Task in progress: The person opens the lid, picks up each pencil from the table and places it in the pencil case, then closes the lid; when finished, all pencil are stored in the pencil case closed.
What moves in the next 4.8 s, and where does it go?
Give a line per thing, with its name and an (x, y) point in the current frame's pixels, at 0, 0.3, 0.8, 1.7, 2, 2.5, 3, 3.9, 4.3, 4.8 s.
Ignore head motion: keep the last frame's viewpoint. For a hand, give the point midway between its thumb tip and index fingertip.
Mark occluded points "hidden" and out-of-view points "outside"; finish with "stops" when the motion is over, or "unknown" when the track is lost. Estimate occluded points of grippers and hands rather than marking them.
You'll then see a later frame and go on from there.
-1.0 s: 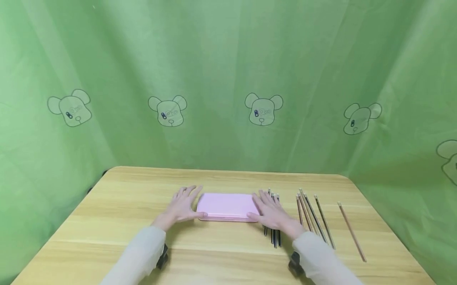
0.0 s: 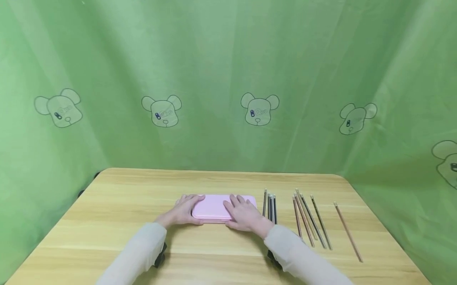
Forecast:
pink pencil case: (224, 208) (224, 209) (224, 209) (224, 208) (225, 208) (226, 202) stops
right hand: (236, 211) (236, 210) (233, 212) (247, 206) (257, 195) (262, 175) (262, 185) (263, 195) unknown

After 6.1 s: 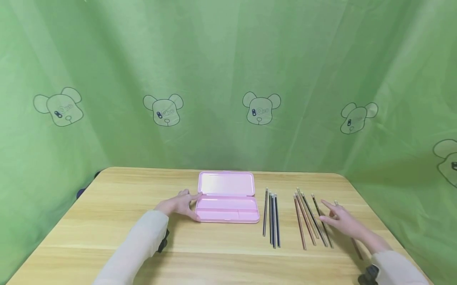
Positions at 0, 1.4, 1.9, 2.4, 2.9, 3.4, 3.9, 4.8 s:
reddish-brown pencil: (348, 232) (349, 230) (342, 222) (316, 206) (286, 200) (262, 202) (237, 203) hidden
right hand: (330, 208) (356, 223) (351, 216) (328, 208) (301, 202) (275, 201) (252, 202) (244, 205)

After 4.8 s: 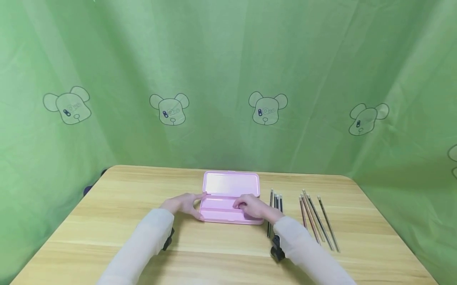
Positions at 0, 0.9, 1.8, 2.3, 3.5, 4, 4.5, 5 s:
dark pencil: (329, 225) (329, 225) (329, 224) (328, 223) (273, 199) (241, 200) (233, 203) (231, 207)
right hand: (248, 206) (305, 206) (335, 218) (335, 218) (284, 199) (257, 202) (246, 201) (244, 205)

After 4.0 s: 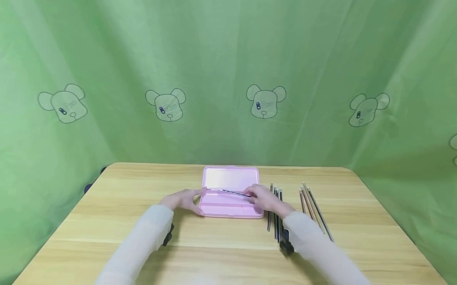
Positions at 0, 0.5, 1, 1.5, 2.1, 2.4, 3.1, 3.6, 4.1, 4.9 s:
dark pencil: (241, 195) (233, 197) (231, 201) stops
right hand: (257, 196) (246, 196) (244, 199) (245, 198) (257, 195) (270, 195) (301, 195) (318, 200) (328, 206) (333, 207)

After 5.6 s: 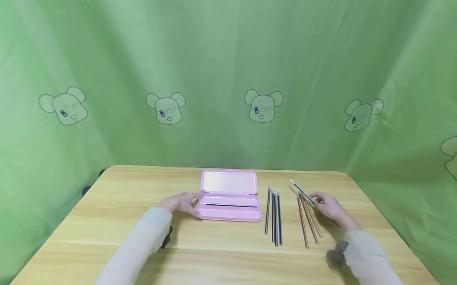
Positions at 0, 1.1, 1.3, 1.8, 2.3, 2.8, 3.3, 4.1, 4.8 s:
dark green pencil: (309, 198) (256, 193) (249, 193) (233, 200) (229, 202) stops
right hand: (321, 200) (267, 192) (262, 193) (246, 198) (239, 200) (240, 201) (242, 199) (273, 196) (310, 205)

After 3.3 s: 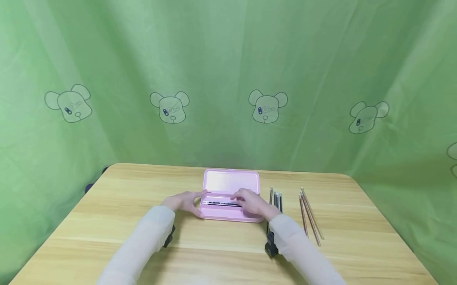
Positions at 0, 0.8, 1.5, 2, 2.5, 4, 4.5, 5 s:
tan pencil: (313, 214) (313, 214) (313, 214) (313, 214) (315, 213) (267, 202) (239, 200) (232, 199)
right hand: (244, 199) (275, 197) (313, 207) (320, 210) (324, 212) (280, 201) (260, 200) (249, 198)

